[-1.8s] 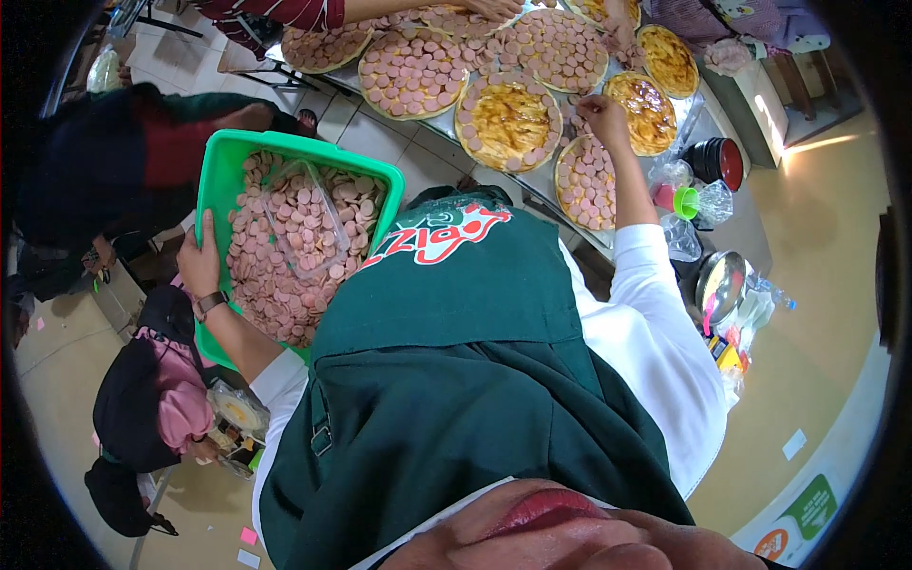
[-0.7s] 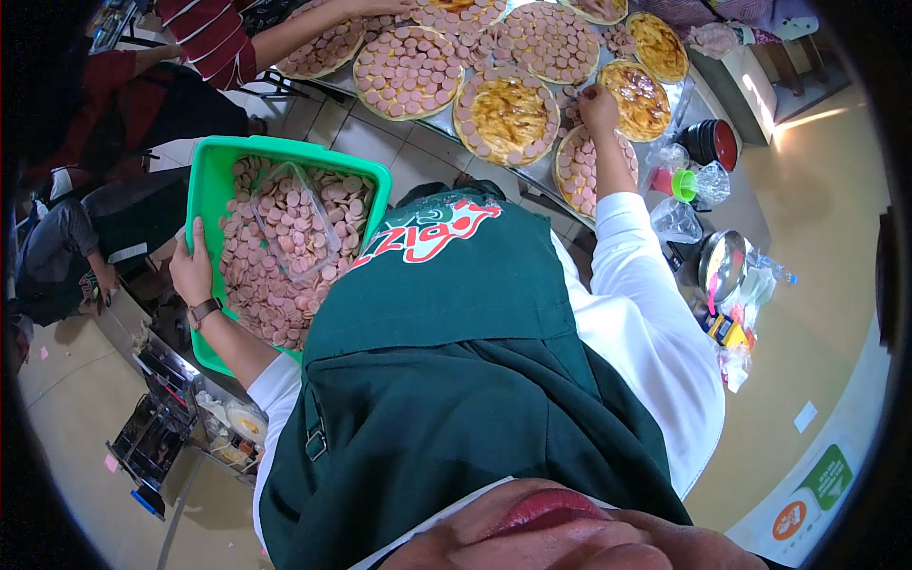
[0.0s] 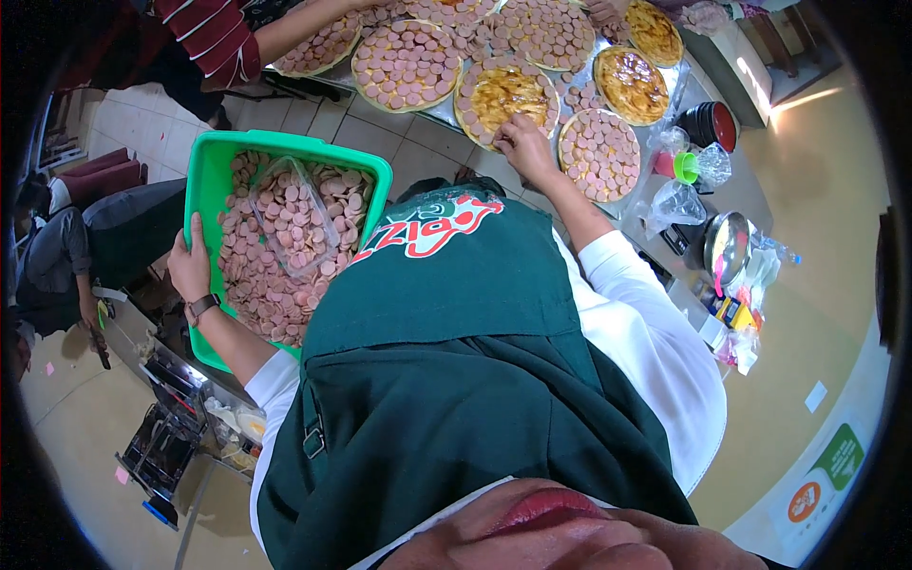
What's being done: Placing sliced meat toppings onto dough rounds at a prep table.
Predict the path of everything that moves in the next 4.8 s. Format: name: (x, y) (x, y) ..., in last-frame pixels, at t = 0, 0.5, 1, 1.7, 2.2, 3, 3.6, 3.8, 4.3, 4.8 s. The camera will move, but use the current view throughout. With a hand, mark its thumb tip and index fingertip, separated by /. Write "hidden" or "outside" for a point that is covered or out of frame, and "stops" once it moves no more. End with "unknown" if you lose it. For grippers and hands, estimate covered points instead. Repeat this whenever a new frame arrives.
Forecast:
right hand: (505, 144)/(505, 139) (539, 165)/(523, 151) (549, 160)/(534, 145) (540, 94)/(526, 76) (542, 89)/(530, 72) (590, 97)/(587, 86) (532, 82)/(540, 78) (537, 86)/(544, 84) (548, 89)/(549, 81) (583, 91)/(583, 84)

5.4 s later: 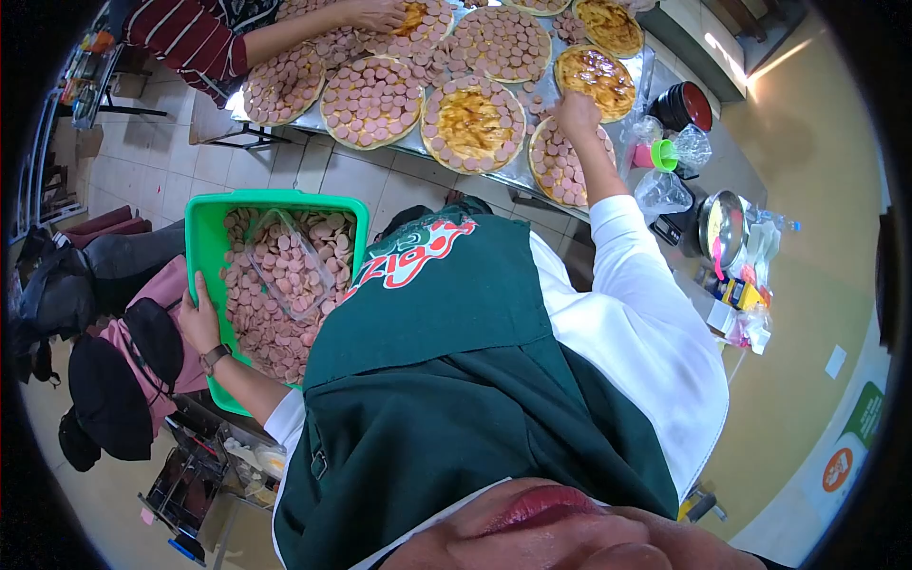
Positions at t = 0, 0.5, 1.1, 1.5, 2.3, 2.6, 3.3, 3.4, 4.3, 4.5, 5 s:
right hand: (556, 103)/(559, 101) (537, 107)/(541, 104) (518, 120)/(522, 118) (522, 97)/(530, 95) (553, 105)/(558, 104) (565, 105)/(565, 103) (547, 95)/(549, 89) (545, 98)/(546, 92) (484, 88)/(487, 83) (492, 101)/(489, 90) (497, 94)/(493, 87)

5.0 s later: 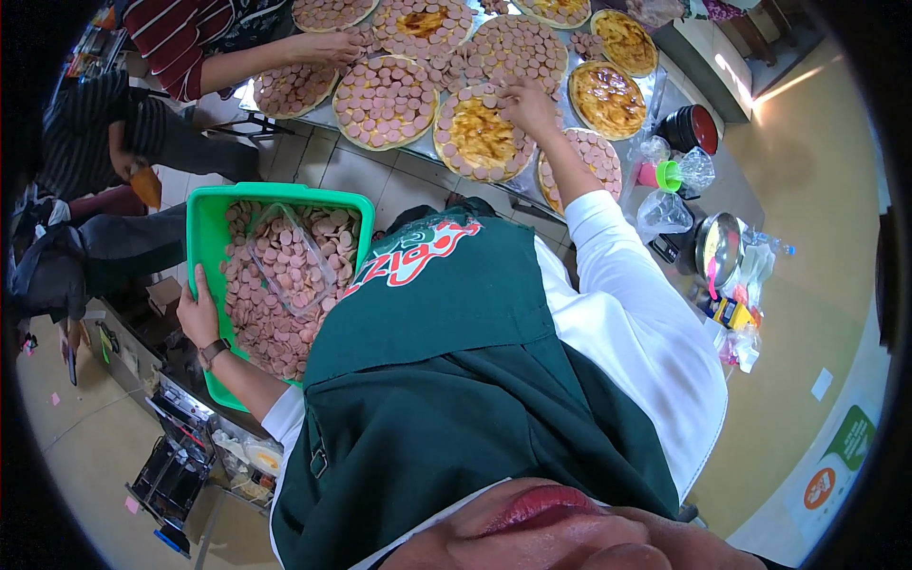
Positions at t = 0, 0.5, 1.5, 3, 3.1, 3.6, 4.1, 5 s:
left hand: (199, 267)/(188, 280) (200, 269)/(191, 281) (198, 273)/(193, 287) (205, 281)/(202, 294) stops
right hand: (512, 104)/(508, 96) (562, 90)/(565, 81) (478, 103)/(479, 98) (480, 51)/(471, 48) (482, 56)/(476, 51) (460, 101)/(458, 95) (455, 114)/(452, 106) (454, 116)/(451, 107)

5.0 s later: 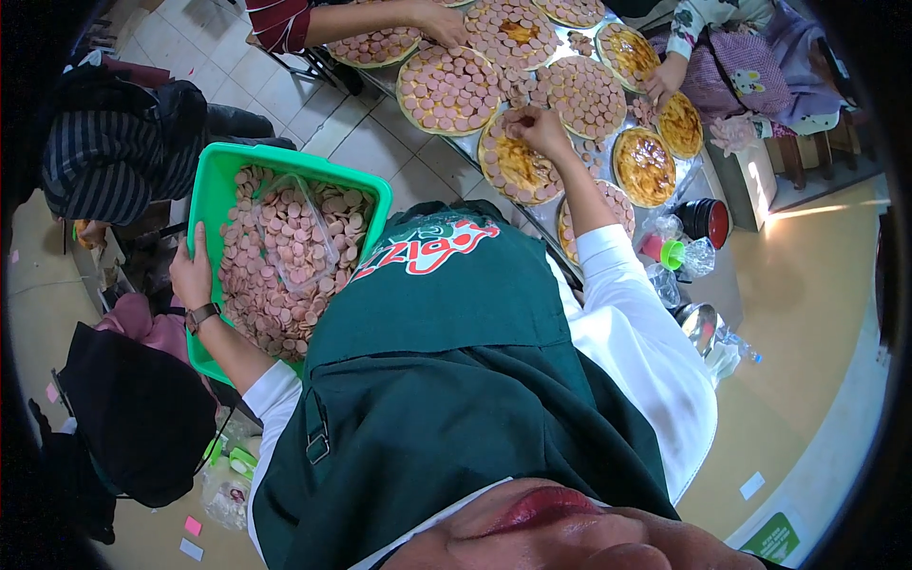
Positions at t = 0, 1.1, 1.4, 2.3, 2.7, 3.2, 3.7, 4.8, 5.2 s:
green plastic tub of sliced meat: (285, 258) (281, 265) (275, 252) (264, 236) (265, 231) (266, 226) (273, 222) (281, 226) (283, 222)
handful of pink meat slices: hidden hidden hidden hidden hidden (255, 266) (272, 254) (589, 161) (589, 161)
left hand: (200, 226)/(185, 238) (208, 207)/(202, 220) (226, 180)/(216, 189) (227, 166)/(221, 177) (230, 162)/(224, 167) (230, 158)/(222, 168) (233, 159)/(224, 170) (223, 165)/(206, 168) (226, 167)/(214, 168)
right hand: (510, 133)/(510, 122) (380, 148)/(372, 141) (270, 270)/(258, 271) (290, 299)/(252, 287) (293, 287)/(258, 287) (254, 285)/(251, 278) (251, 261)/(253, 266) (598, 152)/(606, 145) (581, 112)/(571, 105)

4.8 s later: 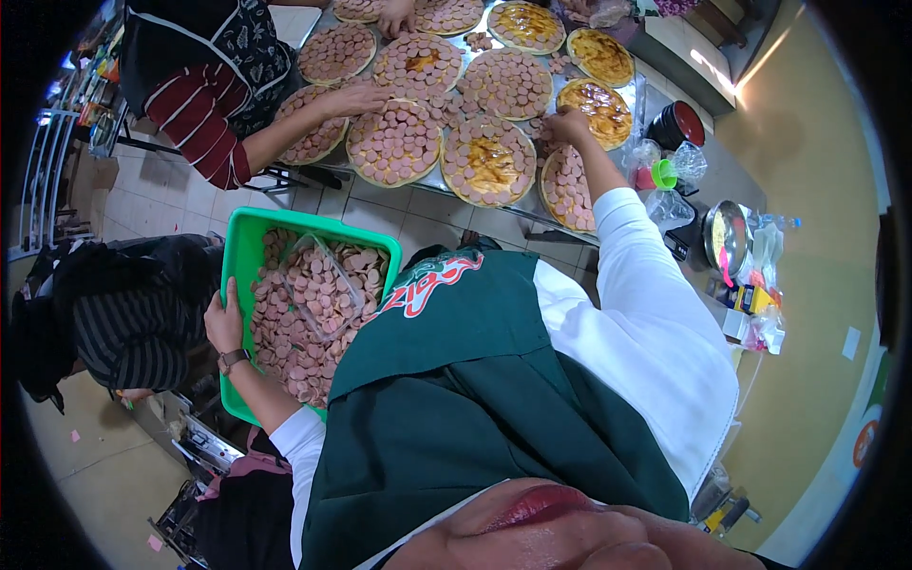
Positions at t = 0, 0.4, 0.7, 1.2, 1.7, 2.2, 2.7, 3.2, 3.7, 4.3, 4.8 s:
green plastic tub of sliced meat: (306, 316) (307, 311) (310, 317) (302, 315) (302, 313) (301, 310) (303, 311) (313, 309) (318, 326) (318, 324) (327, 318)
handful of pink meat slices: hidden hidden hidden hidden hidden hidden (319, 351) (317, 234) (567, 62) (570, 67) hidden
left hand: (232, 280)/(219, 290) (235, 280)/(226, 287) (240, 264)/(235, 276) (248, 256)/(243, 268) (241, 261)/(235, 271) (239, 267)/(231, 275) (235, 272)/(231, 280) (237, 275)/(229, 283) (243, 299)/(236, 312) (242, 302)/(239, 314) (252, 280)/(248, 291)
right hand: (552, 121)/(555, 111) (511, 89)/(499, 89) (346, 246)/(334, 254) (333, 393)/(288, 383) (344, 383)/(317, 392) (347, 377)/(335, 390) (315, 371)/(305, 364) (308, 217)/(293, 223) (560, 45)/(562, 50) (586, 42)/(585, 43) (367, 190)/(349, 179)

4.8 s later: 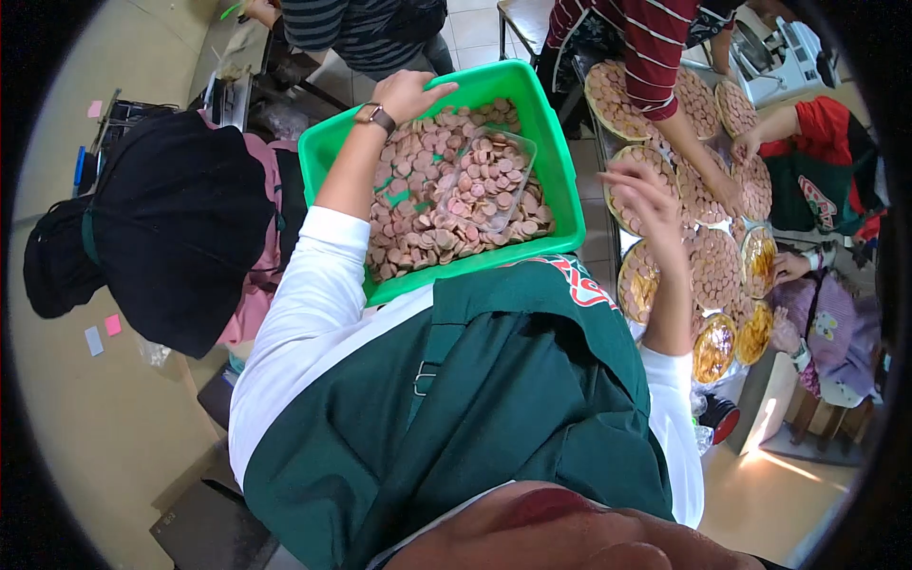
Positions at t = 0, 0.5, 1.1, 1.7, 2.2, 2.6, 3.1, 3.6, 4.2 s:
green plastic tub of sliced meat: (445, 185) (451, 179) (470, 212) (488, 204) (487, 190) (485, 177) (502, 158) (481, 125) (707, 323)
left hand: (453, 89)/(430, 88) (496, 102)/(473, 97) (488, 173)/(497, 151) (413, 201)/(407, 196) (413, 184)/(408, 183) (385, 155)/(391, 148) (413, 93)/(419, 91) (327, 47)/(345, 36) (660, 208)/(668, 188)
right hand: (624, 193)/(623, 169) (547, 229)/(546, 224) (523, 292)/(524, 292) (551, 263)/(551, 264) (570, 244)/(566, 245) (539, 236)/(538, 240) (521, 237)/(521, 240) (501, 237)/(505, 237) (658, 491)/(674, 477)

